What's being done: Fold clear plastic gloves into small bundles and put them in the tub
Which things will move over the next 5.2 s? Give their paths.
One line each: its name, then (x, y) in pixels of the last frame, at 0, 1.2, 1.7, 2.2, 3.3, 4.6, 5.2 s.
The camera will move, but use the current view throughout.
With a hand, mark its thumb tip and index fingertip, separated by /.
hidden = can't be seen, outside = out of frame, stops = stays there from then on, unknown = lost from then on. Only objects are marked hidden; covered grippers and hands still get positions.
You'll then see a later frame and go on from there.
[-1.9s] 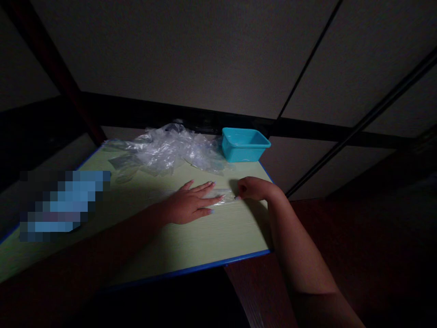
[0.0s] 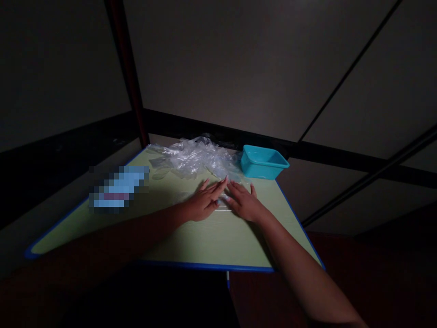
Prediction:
clear plastic glove: (218, 202) (224, 203) (225, 201) (200, 199) (204, 201) (207, 202) (207, 197)
left hand: (223, 202)/(228, 180) (224, 211)/(234, 203) (224, 209)/(233, 199) (185, 184)/(176, 187) (196, 196)/(184, 201) (200, 194)/(200, 189) (202, 195)/(205, 189)
right hand: (227, 199)/(225, 185) (234, 196)/(235, 197) (236, 194)/(235, 193) (216, 206)/(213, 188) unknown

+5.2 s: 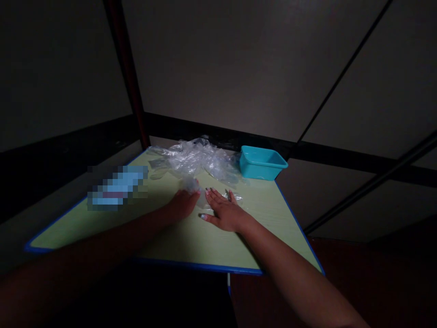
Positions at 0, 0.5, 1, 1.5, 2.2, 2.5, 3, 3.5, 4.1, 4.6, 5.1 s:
clear plastic glove: (203, 198) (214, 197) (224, 203) (224, 200) (227, 201) (231, 203) (234, 201) (234, 202) (233, 200) (233, 203) (233, 204)
left hand: (198, 195)/(203, 189) (209, 188)/(214, 182) unknown

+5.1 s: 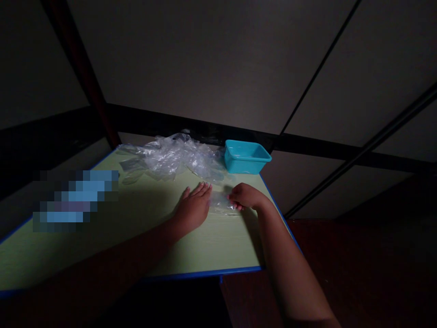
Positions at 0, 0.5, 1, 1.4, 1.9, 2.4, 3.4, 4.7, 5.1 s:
clear plastic glove: (219, 203) (219, 207) (217, 209) (215, 206) (215, 208) (217, 209) (196, 207) stops
left hand: (206, 202)/(213, 188) (202, 206)/(215, 192) (203, 206)/(214, 195) (203, 204)/(212, 189) (209, 210)/(219, 193) (207, 210)/(216, 198) (187, 220)/(196, 201) (185, 233)/(197, 212) (179, 232)/(195, 203)
right hand: (228, 197)/(233, 205) (228, 210)/(233, 214) (220, 205)/(221, 208) (220, 211)/(225, 218) (227, 213)/(221, 216) (225, 222)/(231, 219) (191, 222)/(192, 197) (210, 208)/(209, 190) (208, 208)/(207, 189)

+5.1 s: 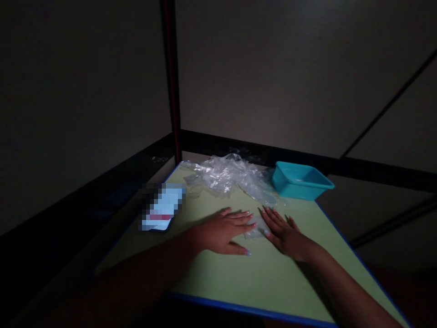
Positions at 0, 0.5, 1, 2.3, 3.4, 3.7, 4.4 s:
clear plastic glove: (257, 229) (254, 225) (252, 226) (253, 229) (245, 230) (250, 233) (249, 236)
left hand: (246, 256)/(258, 226) (242, 253)/(255, 236) (241, 240)/(245, 238) (248, 225)/(246, 220) (230, 225)/(247, 217) (234, 233)/(254, 230) (243, 242)/(252, 239)
right hand: (265, 232)/(260, 211) (258, 237)/(254, 210) (258, 239)/(252, 212) (265, 221)/(261, 216) (253, 250)/(245, 222) (258, 240)/(252, 214) (254, 255)/(248, 221)

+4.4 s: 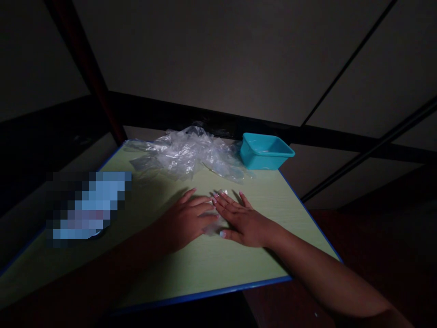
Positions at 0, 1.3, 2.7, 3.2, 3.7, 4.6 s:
clear plastic glove: (214, 217) (217, 225) (222, 210) (220, 208) stops
left hand: (207, 225)/(217, 220) (204, 217)/(208, 222) (210, 213)/(208, 215) (208, 206)/(207, 198) stops
right hand: (218, 236)/(213, 202) (225, 255)/(227, 224) (227, 220)/(235, 219) (227, 213)/(230, 204) (225, 211)/(231, 204) (225, 209)/(230, 210)

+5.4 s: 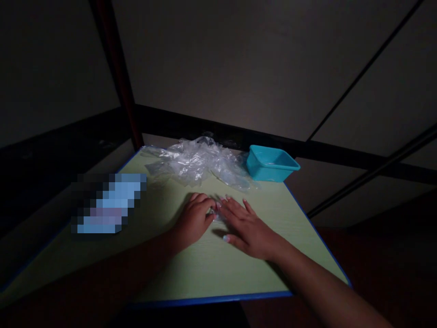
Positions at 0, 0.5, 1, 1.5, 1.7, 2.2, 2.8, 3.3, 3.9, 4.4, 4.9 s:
clear plastic glove: (219, 210) (218, 209) (215, 211) (217, 212) (217, 211) (218, 211) (223, 214) (225, 213) (221, 213) (206, 208) hidden
left hand: (212, 213)/(217, 211) (210, 209)/(210, 213) (205, 210)/(209, 209) (206, 214)/(211, 214) (208, 218)/(212, 218) (210, 213)/(214, 212) (220, 222)/(228, 206) (220, 233)/(232, 220) (220, 218)/(224, 209) (198, 190)/(203, 189) (198, 192)/(205, 188)
right hand: (225, 237)/(218, 207) (219, 247)/(212, 213) (219, 247)/(217, 205) unknown

